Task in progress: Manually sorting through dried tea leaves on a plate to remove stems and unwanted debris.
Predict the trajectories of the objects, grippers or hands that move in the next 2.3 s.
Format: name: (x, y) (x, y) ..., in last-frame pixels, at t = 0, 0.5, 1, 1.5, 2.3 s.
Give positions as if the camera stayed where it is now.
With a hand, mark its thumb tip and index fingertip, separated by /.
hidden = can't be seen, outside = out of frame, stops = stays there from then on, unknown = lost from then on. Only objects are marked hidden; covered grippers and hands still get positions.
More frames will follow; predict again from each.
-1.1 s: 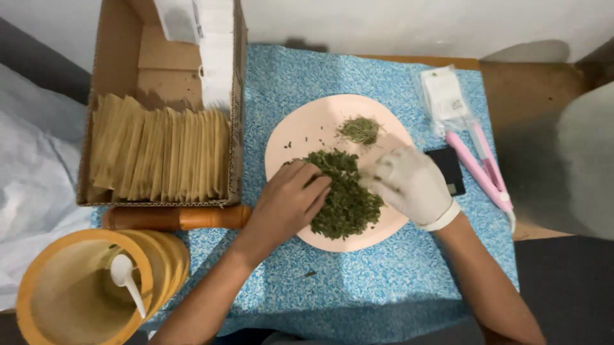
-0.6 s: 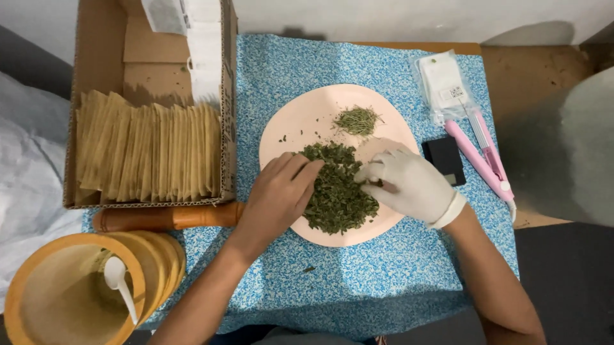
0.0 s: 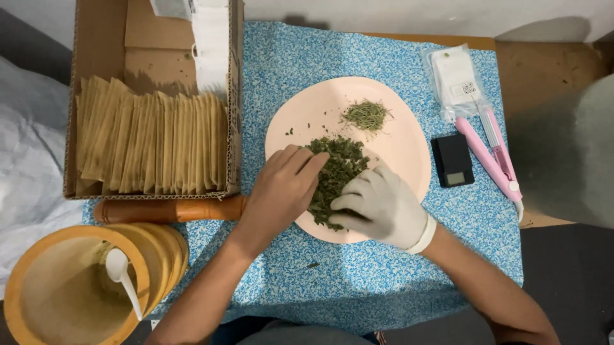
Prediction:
left hand: (317, 171)/(328, 162) (326, 178)/(331, 174) (342, 201)/(338, 203) (338, 192)/(333, 198) (330, 177)/(329, 182)
right hand: (326, 219)/(333, 208) (329, 216)/(337, 210) (345, 197)/(349, 195) (349, 191)/(351, 188) (346, 196)/(352, 190)

